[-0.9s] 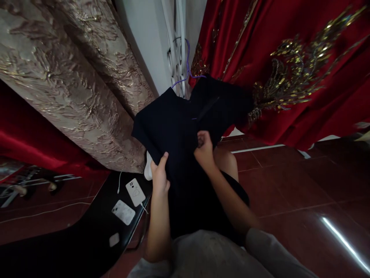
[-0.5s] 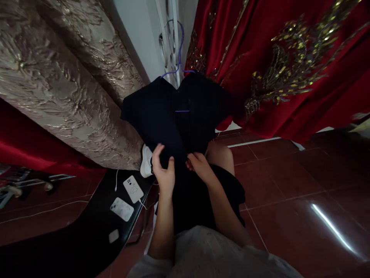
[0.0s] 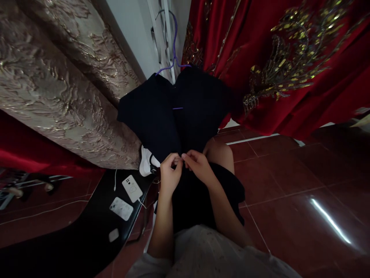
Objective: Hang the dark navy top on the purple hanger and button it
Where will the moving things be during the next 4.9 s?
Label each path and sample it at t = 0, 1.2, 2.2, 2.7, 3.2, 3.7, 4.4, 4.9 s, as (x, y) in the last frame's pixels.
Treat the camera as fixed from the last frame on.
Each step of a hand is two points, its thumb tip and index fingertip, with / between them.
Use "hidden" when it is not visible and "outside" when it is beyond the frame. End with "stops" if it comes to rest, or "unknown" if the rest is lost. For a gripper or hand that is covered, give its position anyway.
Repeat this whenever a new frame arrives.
dark navy top: (182, 139) (184, 148) (189, 152) (184, 170) (184, 169) (180, 160) (182, 156) (188, 146)
left hand: (182, 159)/(182, 163) (177, 116)/(176, 102) (148, 121)/(147, 125) (177, 119)/(181, 124) (169, 145)/(170, 134) (145, 143)/(146, 146) (142, 100)/(145, 91) (147, 94)/(146, 89)
right hand: (181, 155)/(185, 161) (179, 83)/(181, 102) (179, 131)/(181, 139) (169, 134)/(169, 135) (168, 139)/(171, 135) (177, 100)/(174, 97) (202, 113)/(201, 109) (232, 94)/(238, 87)

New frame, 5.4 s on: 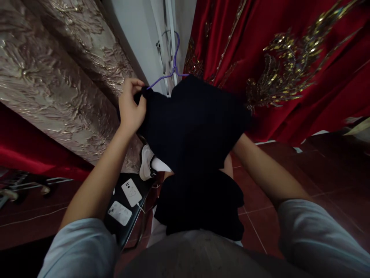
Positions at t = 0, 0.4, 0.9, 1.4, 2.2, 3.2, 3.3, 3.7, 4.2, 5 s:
dark navy top: (191, 143) (190, 140) (195, 145) (167, 175) (178, 148) (185, 138) (184, 139) (184, 140) (182, 151) (183, 154)
purple wire hanger: (175, 73) (177, 73) (162, 74) (119, 131) (144, 77) (167, 79) stops
left hand: (148, 91)/(142, 89) (155, 85)/(157, 84) (151, 96)/(162, 99) (133, 138)/(135, 139) (131, 116)/(114, 97) (181, 152)/(180, 148) (176, 155)/(169, 149) (182, 158)/(181, 156) (173, 122)/(168, 112) unknown

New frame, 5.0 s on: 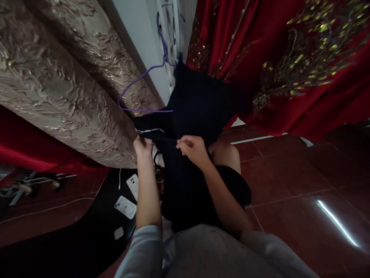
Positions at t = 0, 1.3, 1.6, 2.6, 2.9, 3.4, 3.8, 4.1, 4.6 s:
dark navy top: (188, 151) (180, 156) (182, 158) (191, 137) (194, 127) (180, 177) (178, 159) (186, 127) (184, 143)
purple wire hanger: (166, 63) (166, 63) (171, 62) (170, 60) (146, 51) (171, 132) (179, 93) (196, 24) (182, 63)
right hand: (179, 142)/(183, 150) (196, 105)/(199, 109) (195, 110)/(194, 112) (272, 53)/(240, 91) (266, 16)/(229, 75) (181, 134)/(181, 103) (218, 111)/(217, 103) (229, 85)/(244, 63) (224, 105)/(232, 78)

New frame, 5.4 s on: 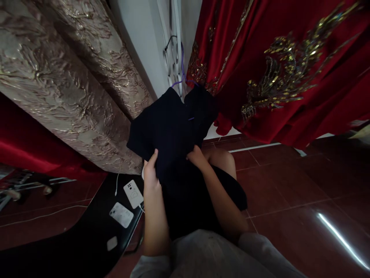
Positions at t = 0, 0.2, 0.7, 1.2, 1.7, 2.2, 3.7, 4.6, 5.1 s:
dark navy top: (179, 147) (179, 148) (186, 144) (187, 142) (187, 154) (189, 164) (174, 166) (195, 148) (195, 143)
left hand: (156, 149)/(154, 146) (152, 155)/(138, 152) (185, 162)/(187, 161) (185, 151)/(186, 154) (176, 101)/(173, 104) (164, 133)/(162, 138) (128, 109)/(134, 104) (153, 98)/(147, 94) (147, 111)/(146, 110)
right hand: (183, 148)/(185, 152) (187, 155)/(189, 167) (188, 156)/(188, 167) (192, 84)/(187, 104) (183, 112)/(187, 123) (189, 141)/(192, 150) (167, 122)/(174, 129) unknown

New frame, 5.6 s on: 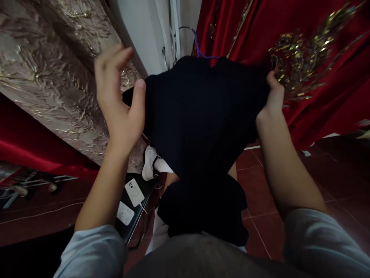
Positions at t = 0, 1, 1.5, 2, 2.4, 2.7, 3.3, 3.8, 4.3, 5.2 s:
dark navy top: (199, 131) (179, 182) (183, 145) (189, 144) (187, 144) (188, 143) (192, 145) (187, 147) (185, 144) (183, 157)
purple wire hanger: (200, 55) (159, 142) (150, 71) (167, 77) (170, 81) stops
left hand: (151, 86)/(139, 55) (142, 167)/(152, 148) (129, 121)/(125, 108) (166, 141)/(164, 129) (174, 151)/(168, 144) (180, 158)/(163, 145) (173, 124)/(173, 120) (175, 162)/(179, 154) (179, 158)/(171, 154) (158, 98)/(157, 98)
right hand: (275, 68)/(253, 73) (190, 137)/(189, 121) (232, 51)/(217, 74) (252, 88)/(238, 98) (208, 146)/(205, 147) (187, 147)/(186, 162) (184, 158)/(191, 172) (182, 158)/(188, 174) (178, 156)/(177, 165) (178, 115)/(178, 126)

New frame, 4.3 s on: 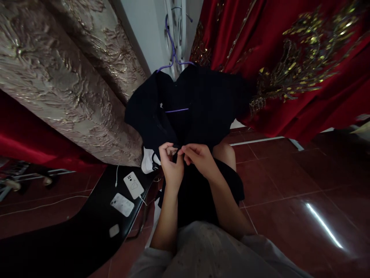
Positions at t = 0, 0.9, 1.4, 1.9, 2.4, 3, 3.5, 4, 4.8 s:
dark navy top: (188, 135) (187, 148) (189, 149) (193, 176) (190, 158) (182, 156) (185, 154) (186, 153) (192, 148)
purple wire hanger: (176, 62) (176, 62) (176, 62) (176, 62) (176, 62) (176, 62) (176, 62) (188, 61) (181, 59)
left hand: (181, 150)/(174, 145) (162, 81)/(161, 83) (162, 128)/(158, 133) (193, 125)/(196, 126) (157, 145)/(153, 145) (132, 130)/(124, 139) (130, 115)/(124, 122) (129, 120)/(125, 126) (142, 92)/(148, 88)
right hand: (182, 147)/(179, 156) (181, 104)/(181, 116) (190, 130)/(189, 138) unknown

